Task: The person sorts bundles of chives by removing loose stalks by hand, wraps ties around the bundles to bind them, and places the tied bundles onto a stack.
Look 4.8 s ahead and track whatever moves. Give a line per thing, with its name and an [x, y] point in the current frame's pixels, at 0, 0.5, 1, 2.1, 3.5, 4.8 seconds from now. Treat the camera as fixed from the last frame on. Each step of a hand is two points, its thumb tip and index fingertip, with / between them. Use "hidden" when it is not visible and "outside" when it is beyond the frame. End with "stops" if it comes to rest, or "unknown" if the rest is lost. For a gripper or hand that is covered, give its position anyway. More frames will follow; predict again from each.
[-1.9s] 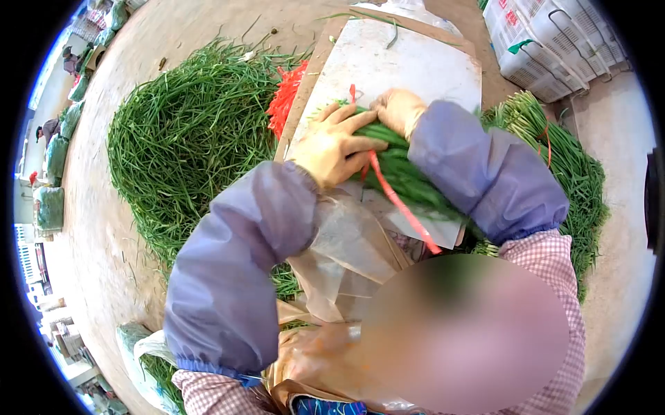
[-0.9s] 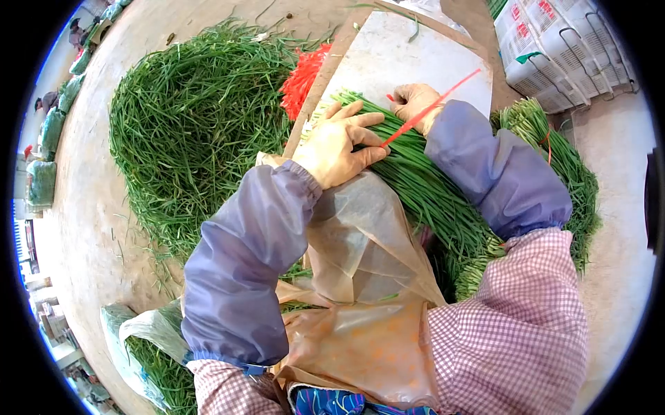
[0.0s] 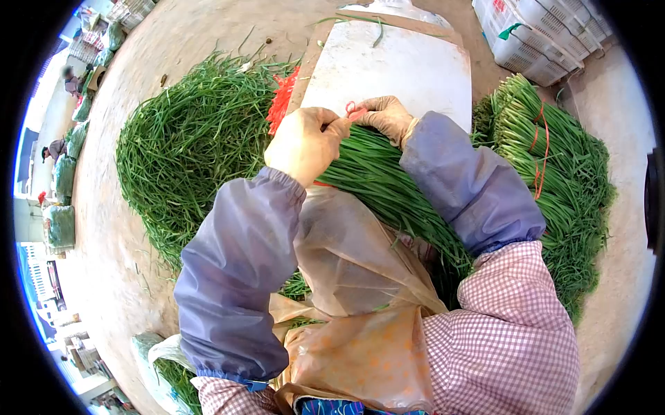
large bundle of chives: [379, 176] [377, 169] [378, 173] [386, 170] [364, 96] [379, 60]
red plastic tie: [351, 112] [349, 109] [350, 109] [345, 159] [328, 142] hidden
left hand: [342, 124]/[340, 134] [341, 116]/[332, 123] [343, 116]/[334, 123] [357, 90]/[351, 78] [344, 147]/[315, 103] [319, 133]/[297, 89]
right hand: [347, 118]/[347, 115] [348, 118]/[351, 115] [348, 119]/[349, 117] [351, 73]/[359, 69] [332, 169]/[339, 175] [341, 155]/[334, 145]

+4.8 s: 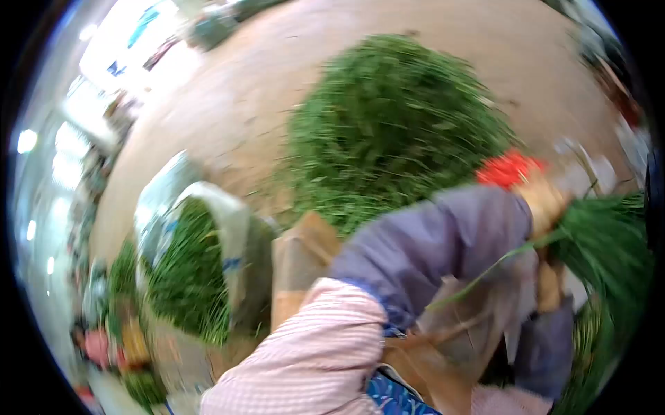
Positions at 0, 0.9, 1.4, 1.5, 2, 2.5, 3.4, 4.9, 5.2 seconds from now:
large bundle of chives: [601, 244] [559, 263] [558, 257] [557, 254] [564, 258] [561, 219] [461, 236] [460, 288] [427, 324]
red plastic tie: hidden [525, 273] [516, 285] [516, 284] [516, 288] [511, 238] [395, 298] hidden hidden
left hand: [543, 236]/[559, 200] [519, 264]/[548, 221] [519, 262]/[551, 223] [519, 262]/[550, 223] [522, 264]/[553, 225] [500, 215]/[553, 176] [374, 250]/[415, 192] [377, 261]/[412, 257] [404, 303]/[441, 302]
right hand: [533, 258]/[532, 246] [530, 303]/[514, 312] [571, 275]/[577, 266] [566, 271]/[573, 260] [564, 271]/[568, 265] [564, 253]/[568, 250] [502, 317]/[489, 316] [393, 322]/[439, 263] [479, 406]/[566, 324]

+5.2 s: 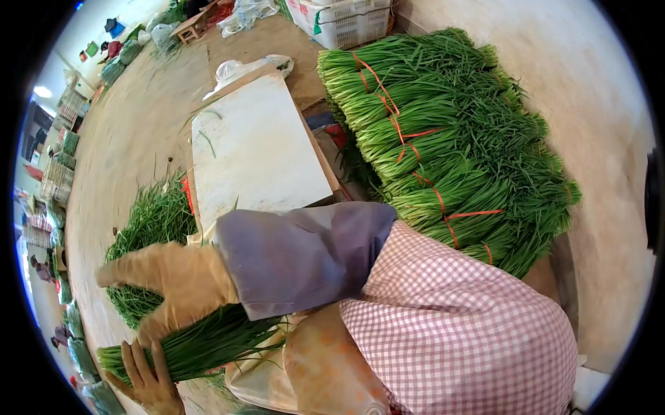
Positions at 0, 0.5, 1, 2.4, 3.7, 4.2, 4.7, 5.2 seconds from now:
large bundle of chives: [197, 342] [194, 263] [426, 136] hidden hidden hidden hidden hidden
red plastic tie: hidden [150, 259] [412, 63] hidden hidden hidden hidden hidden
left hand: [160, 362]/[154, 340] [107, 290]/[63, 266] [181, 298]/[166, 276] [200, 355]/[180, 337] [219, 403]/[197, 390] outside outside outside
right hand: [158, 344]/[108, 263] [229, 294]/[196, 227] [454, 106]/[442, 97] [280, 179]/[279, 175] [91, 198]/[97, 193] [190, 202]/[176, 191] outside outside

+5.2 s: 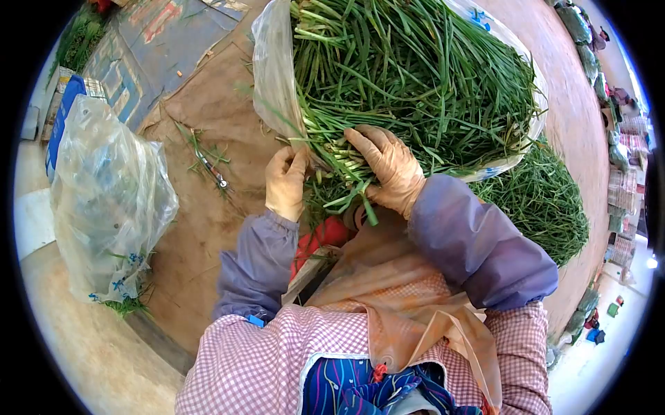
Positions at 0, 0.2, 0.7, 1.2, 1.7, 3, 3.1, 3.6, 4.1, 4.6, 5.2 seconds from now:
small bunch of chives: hidden hidden [343, 175] [360, 209] [378, 211] [529, 242] [516, 258] [524, 338] [556, 283] [548, 272] [473, 249]
left hand: [302, 151]/[304, 149] [289, 141]/[293, 138] [295, 135]/[302, 136] [320, 193]/[329, 185] [305, 175]/[283, 152] [567, 229]/[571, 138] unknown
right hand: [364, 183]/[350, 130] [364, 183]/[347, 133] [351, 177]/[336, 160] [368, 211]/[353, 200] [382, 225]/[353, 181] [596, 279]/[599, 264] [592, 282]/[593, 264] [562, 323]/[570, 310] [501, 270]/[491, 261] [550, 307]/[555, 282] [545, 275]/[543, 269]

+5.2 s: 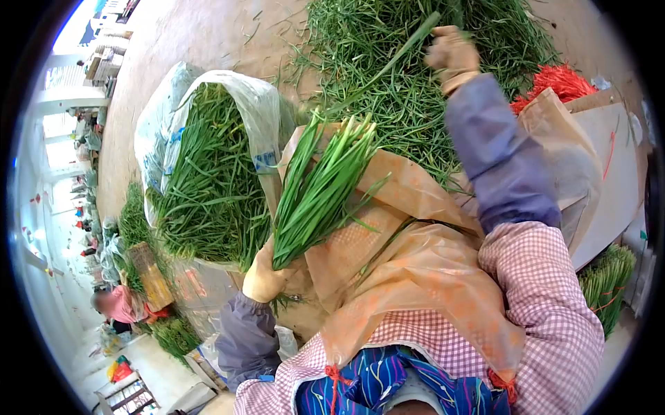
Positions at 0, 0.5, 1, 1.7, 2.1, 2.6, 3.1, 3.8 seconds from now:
small bunch of chives: [317, 197] [333, 209] [341, 208] [320, 230] [328, 191] [335, 201] [312, 235] [336, 217]
left hand: [299, 266]/[290, 231] [309, 270]/[284, 223] [307, 273]/[289, 224] [274, 243]/[290, 195] [264, 222]/[290, 183] [275, 236]/[297, 201] [281, 234]/[315, 208] [272, 235]/[296, 206]
right hand: [442, 26]/[433, 27] [384, 117]/[382, 115] [383, 123]/[381, 123] [347, 182]/[348, 174] [460, 60]/[466, 43] [423, 93]/[422, 94] [318, 207]/[287, 211] [364, 161]/[361, 157]

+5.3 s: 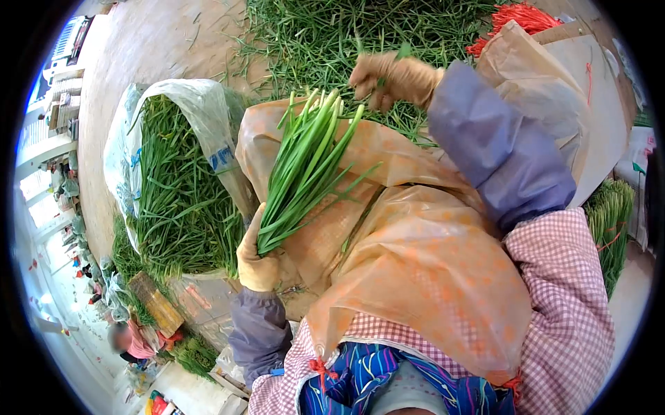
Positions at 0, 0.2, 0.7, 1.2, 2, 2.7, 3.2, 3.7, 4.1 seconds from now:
small bunch of chives: [303, 171] [303, 173] [303, 173] [303, 181] [306, 195] [256, 174] [375, 52] [528, 31] [397, 73]
left hand: [270, 243]/[263, 207] [271, 245]/[266, 208] [277, 239]/[266, 209] [273, 249]/[261, 215] [274, 251]/[257, 217] [203, 201]/[218, 150] [316, 102]/[324, 50] [368, 175]/[369, 115] outside
right hand: [353, 69]/[355, 84] [339, 122]/[347, 134] [353, 149]/[344, 139] [369, 149]/[364, 124] [355, 52]/[359, 62] [382, 48]/[377, 47] [389, 24]/[358, 20] [535, 32]/outside [404, 136]/[365, 126]

